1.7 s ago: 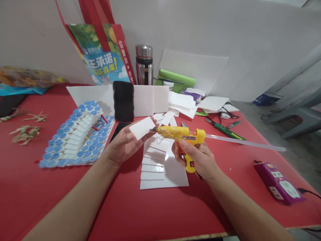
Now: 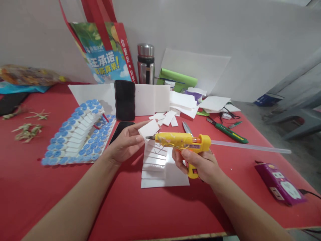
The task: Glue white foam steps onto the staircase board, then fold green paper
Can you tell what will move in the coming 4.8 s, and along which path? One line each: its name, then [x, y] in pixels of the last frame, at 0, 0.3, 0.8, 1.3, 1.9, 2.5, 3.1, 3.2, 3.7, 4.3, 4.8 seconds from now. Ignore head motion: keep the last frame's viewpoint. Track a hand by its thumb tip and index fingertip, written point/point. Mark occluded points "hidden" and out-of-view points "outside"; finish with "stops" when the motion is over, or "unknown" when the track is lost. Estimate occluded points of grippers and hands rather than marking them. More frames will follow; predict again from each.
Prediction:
yellow hot glue gun: [190, 143] [190, 143] [189, 142] [190, 139] [191, 136] [192, 135] [193, 134] [193, 134] [195, 132] [237, 137] [233, 140]
white foam step piece: [148, 129] [148, 129] [148, 130] [147, 130] [145, 130] [145, 130] [144, 131] [144, 131] [142, 130] [130, 126] [142, 130]
left hand: [143, 137]/[153, 122] [143, 136]/[153, 122] [143, 137]/[153, 122] [142, 137]/[153, 122] [139, 137]/[154, 121] [137, 138]/[154, 121] [134, 138]/[153, 121] [134, 138]/[153, 121] [134, 138]/[151, 119] [112, 122]/[146, 114] [129, 134]/[150, 121]
right hand: [181, 150]/[185, 168] [181, 150]/[185, 167] [180, 148]/[184, 167] [181, 145]/[184, 164] [182, 141]/[185, 160] [183, 138]/[187, 157] [183, 137]/[186, 156] [183, 137]/[186, 156] [184, 133]/[188, 153] [227, 137]/[224, 143] [223, 141]/[226, 149]

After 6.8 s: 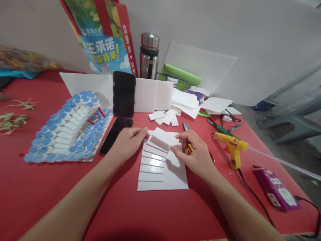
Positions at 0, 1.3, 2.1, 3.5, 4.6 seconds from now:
left hand: [150, 127]/[149, 140] [154, 132]/[148, 144] [153, 132]/[147, 143] [157, 134]/[146, 143] [157, 134]/[144, 143]
right hand: [174, 147]/[177, 140] [170, 148]/[173, 141] [176, 142]/[178, 140] [168, 141]/[175, 149] [168, 140]/[174, 152]

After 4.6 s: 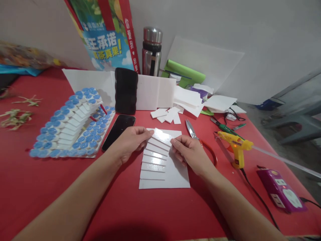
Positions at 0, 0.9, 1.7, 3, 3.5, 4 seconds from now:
left hand: [159, 132]/[146, 140] [156, 127]/[149, 140] [162, 137]/[151, 141] [160, 137]/[150, 143] [164, 140]/[150, 141] [137, 112]/[140, 123]
right hand: [170, 138]/[175, 150] [170, 138]/[175, 150] [168, 139]/[174, 150] [168, 140]/[174, 150] [168, 140]/[173, 150] [180, 134]/[179, 143]

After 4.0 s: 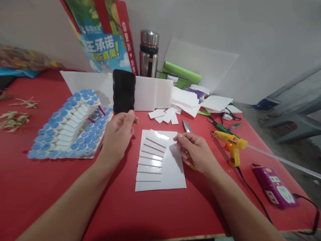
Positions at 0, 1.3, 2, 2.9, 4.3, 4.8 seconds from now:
yellow hot glue gun: [232, 142] [232, 142] [232, 142] [232, 142] [208, 123] [202, 130]
white foam step piece: [170, 115] [170, 115] [171, 110] [183, 148] [150, 119] [159, 127]
left hand: [135, 113]/[137, 124] [152, 102]/[148, 109] [168, 116]/[165, 116] [185, 160]/[181, 153] [146, 122]/[150, 122] [156, 130]/[161, 134]
right hand: [177, 134]/[177, 143] [184, 133]/[184, 150] [186, 131]/[186, 146] [193, 144]/[184, 139] [200, 126]/[191, 138] [194, 135]/[187, 147]

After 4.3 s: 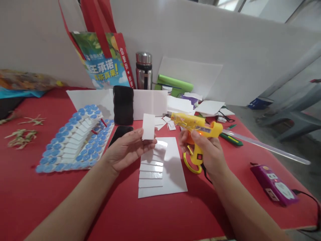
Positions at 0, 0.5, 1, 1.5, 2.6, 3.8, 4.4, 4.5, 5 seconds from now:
yellow hot glue gun: [199, 127] [195, 134] [196, 134] [195, 134] [190, 140] [185, 147] [195, 137] stops
white foam step piece: [148, 127] [158, 133] [160, 136] [159, 136] [156, 133] [148, 126] [156, 135] stops
left hand: [145, 130]/[149, 130] [154, 137]/[159, 140] [156, 141]/[164, 144] [155, 141]/[161, 143] [153, 139]/[160, 138] [145, 130]/[153, 130] [150, 140]/[161, 139] [151, 141]/[161, 139] [151, 143]/[161, 140]
right hand: [191, 130]/[185, 141] [187, 138]/[183, 150] [186, 138]/[183, 150] [186, 139]/[184, 151] [179, 146]/[182, 163] [172, 156]/[179, 174] [186, 142]/[182, 154] [186, 142]/[183, 154] [185, 143]/[187, 158]

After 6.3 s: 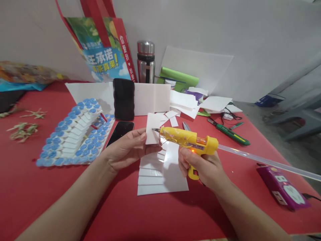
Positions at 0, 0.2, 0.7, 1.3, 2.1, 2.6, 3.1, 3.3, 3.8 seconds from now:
yellow hot glue gun: [193, 143] [192, 144] [189, 147] [202, 143] [231, 139] stops
white foam step piece: [153, 129] [151, 127] [148, 122] [136, 114] [146, 121] [166, 141] [167, 144] [167, 143] [162, 136]
left hand: [149, 135]/[159, 134] [148, 132]/[158, 131] [145, 130]/[155, 127] [134, 120]/[142, 119] [146, 129]/[150, 124] [163, 149]/[168, 137] [161, 151]/[167, 143] [160, 150]/[166, 136] [152, 125]/[153, 133]
right hand: [180, 149]/[186, 169] [178, 152]/[182, 170] [174, 156]/[183, 174] [189, 151]/[181, 163] [222, 142]/[225, 147] [242, 181]/[241, 164] [179, 151]/[176, 145] [178, 148]/[178, 142] [170, 144]/[173, 138]

